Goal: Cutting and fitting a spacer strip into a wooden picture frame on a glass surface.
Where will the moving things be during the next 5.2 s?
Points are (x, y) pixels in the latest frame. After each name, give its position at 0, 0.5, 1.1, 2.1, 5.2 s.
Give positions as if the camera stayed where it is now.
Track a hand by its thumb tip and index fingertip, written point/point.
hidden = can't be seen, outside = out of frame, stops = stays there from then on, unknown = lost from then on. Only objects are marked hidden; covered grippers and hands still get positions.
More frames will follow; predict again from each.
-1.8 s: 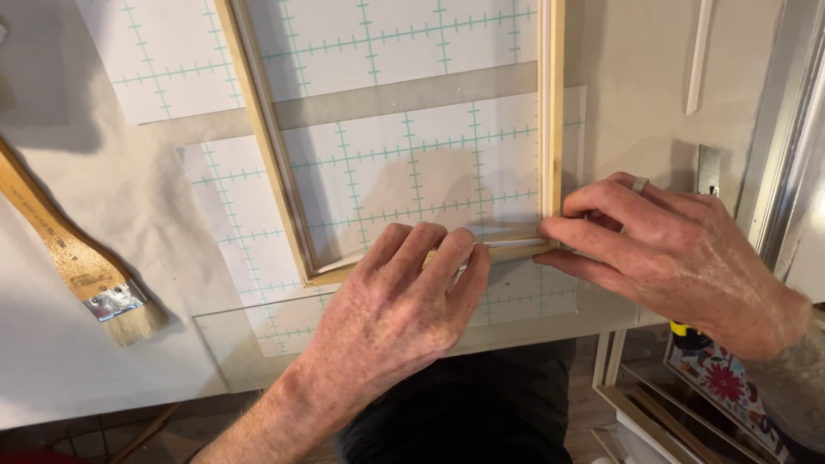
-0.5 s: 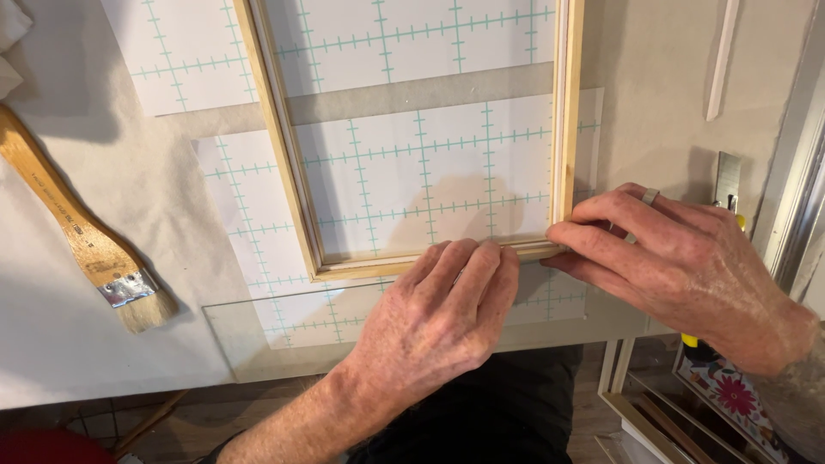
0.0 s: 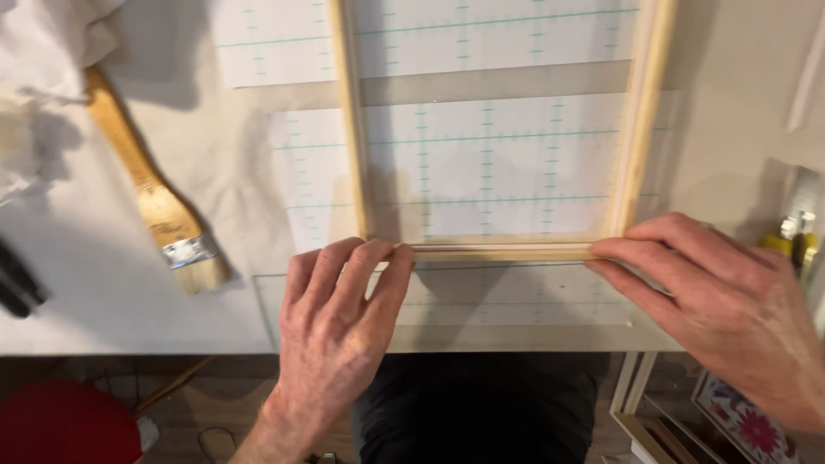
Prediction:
wooden picture frame: (495, 77) (495, 77) (495, 77) (505, 68) (482, 4)
left hand: (396, 278)/(405, 246) (386, 287)/(396, 246) (379, 268)/(359, 241) (364, 269)/(374, 242) outside
right hand: (617, 279)/(602, 251) (610, 282)/(606, 254) (468, 278)/(464, 249) (611, 278)/(612, 245) (556, 372)/(521, 297)

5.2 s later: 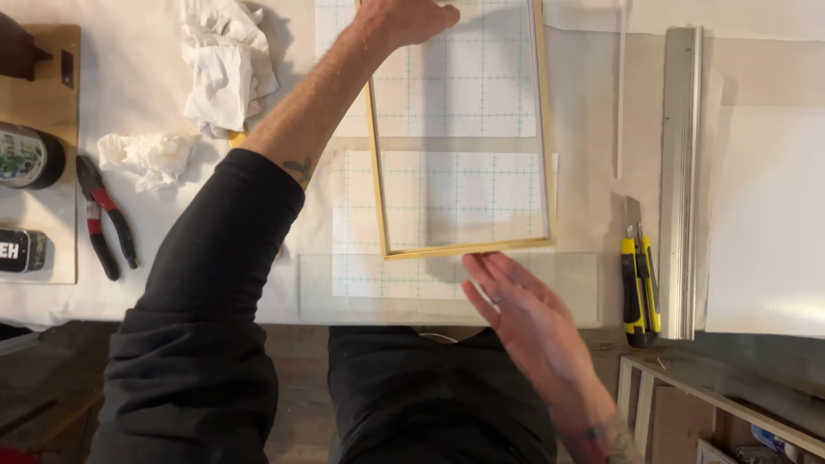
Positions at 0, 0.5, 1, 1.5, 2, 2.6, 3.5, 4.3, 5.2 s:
wooden picture frame: (458, 119) (454, 130) (459, 183) stops
thin white spacer strip: (621, 80) (621, 80) (621, 80) (621, 80) (621, 80) (621, 80) (621, 80) (522, 391) (501, 420)
left hand: (444, 13)/(433, 8) (446, 40)/(441, 20) unknown
right hand: (505, 282)/(483, 252) (492, 273)/(461, 261) (557, 315)/(561, 302) (562, 323)/(564, 305) (530, 342)/(530, 344) (294, 370)/(275, 363) (635, 115)/(652, 110) (543, 398)/(554, 393) (522, 435)/(525, 416)

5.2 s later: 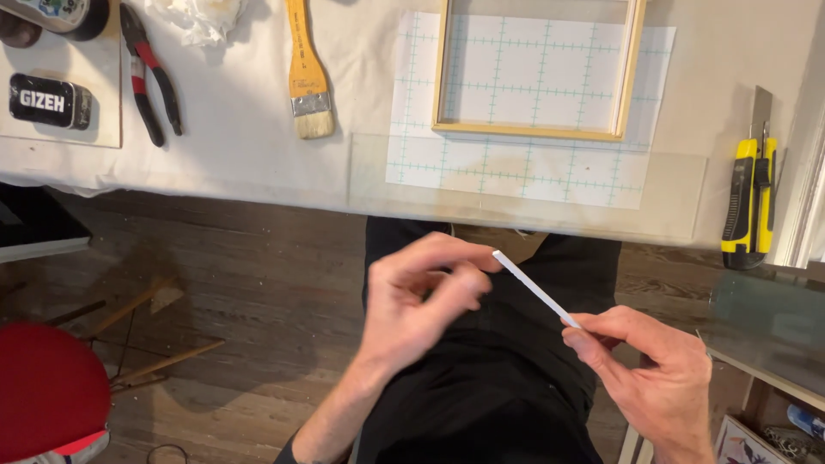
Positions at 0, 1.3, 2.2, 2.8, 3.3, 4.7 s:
thin white spacer strip: (557, 309) (502, 292) (552, 300) (580, 311) (569, 298) (574, 291)
left hand: (473, 269)/(486, 255) (414, 269)/(421, 266) (441, 238)/(463, 242) (477, 281)/(480, 256) (519, 285)/(524, 272) (472, 254)/(477, 249)
right hand: (573, 331)/(579, 314) (612, 320)/(618, 301) (570, 308)/(570, 297) (580, 302)/(593, 290) (580, 293)/(594, 275) (584, 283)/(600, 269)

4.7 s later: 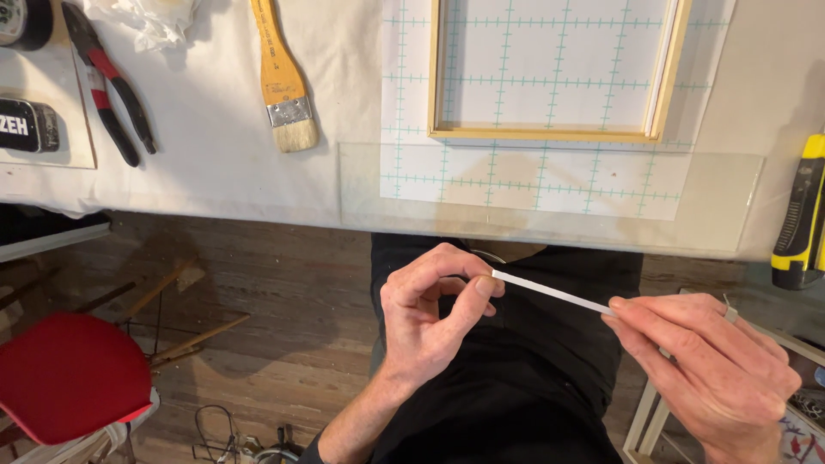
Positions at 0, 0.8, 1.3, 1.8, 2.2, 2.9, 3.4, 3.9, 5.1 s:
thin white spacer strip: (599, 308) (585, 287) (713, 263) (591, 181) (588, 166) (560, 138) (557, 139) (563, 131) (565, 130)
yellow and black utility knife: (806, 200) (806, 200) (806, 200) (806, 200) (806, 200) (806, 200) (806, 200) (806, 200) (809, 238)
left hand: (484, 279)/(489, 274) (479, 278)/(478, 269) (412, 266)/(418, 259) (519, 205)/(507, 179) (542, 186)/(558, 142) (577, 155)/(599, 123) (596, 157)/(617, 121) (592, 155)/(620, 124) (599, 156)/(622, 129)
right hand: (613, 310)/(634, 298) (648, 302)/(659, 275) (787, 297)/(787, 281) (666, 187)/(665, 163) (644, 171)/(640, 137) (658, 162)/(664, 130) (656, 166)/(659, 138) (759, 213)/outside (795, 291)/outside

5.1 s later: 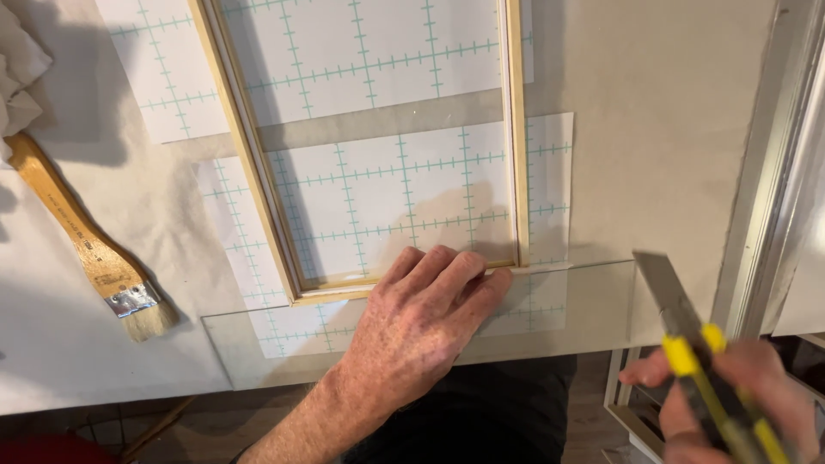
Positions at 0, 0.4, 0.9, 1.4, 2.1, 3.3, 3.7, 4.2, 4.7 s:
thin white spacer strip: (436, 281) (437, 277) (436, 274) (434, 275) (434, 277) (500, 352) (506, 350) (499, 347) (497, 345)
yellow and black utility knife: (706, 374) (578, 379) (546, 366) (544, 363) (546, 363) (652, 459) (614, 458) (617, 430) (581, 395)
left hand: (478, 305)/(496, 276) (479, 306)/(506, 270) (476, 304)/(504, 268) (478, 305)/(504, 270) (478, 303)/(494, 266) (537, 367)/(557, 353) (539, 366)/(560, 347) (534, 369)/(556, 343) (532, 373)/(558, 340)
right hand: (699, 428)/(734, 348) (557, 397)/(586, 377) (521, 380)/(538, 369) (522, 381)/(535, 365) (522, 375)/(539, 358) (689, 450)/(669, 392) (633, 454)/(636, 403) (583, 430)/(637, 400) (564, 411)/(586, 374)

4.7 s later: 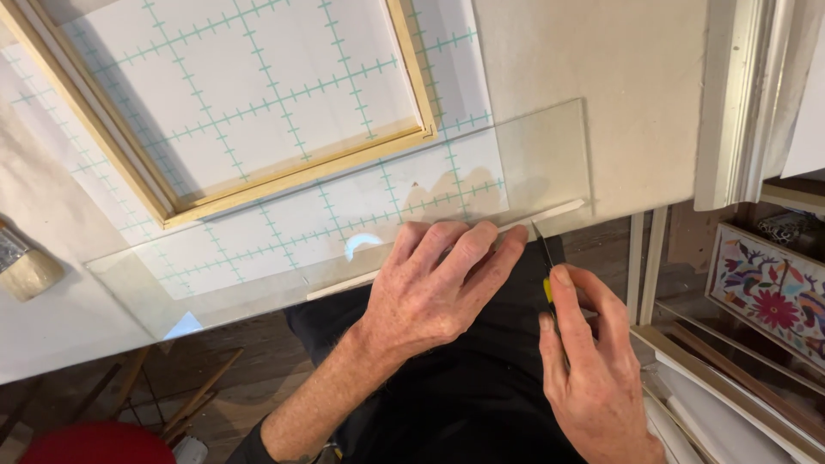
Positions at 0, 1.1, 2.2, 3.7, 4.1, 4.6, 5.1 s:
thin white spacer strip: (446, 250) (446, 250) (449, 251) (447, 253) (447, 256) (424, 271) (319, 446)
yellow and black utility knife: (554, 294) (560, 287) (560, 289) (558, 285) (563, 291) (579, 310) (570, 245)
left hand: (492, 276)/(513, 230) (493, 273)/(518, 230) (492, 277)/(522, 233) (493, 273)/(523, 234) (496, 262)/(524, 234) (491, 292)/(524, 261) (372, 420)/(377, 409)
right hand: (544, 320)/(559, 269) (541, 320)/(545, 264) (540, 325)/(553, 264) (538, 324)/(548, 263) (538, 325)/(551, 263) (554, 331)/(604, 269) (546, 264)/(560, 220)

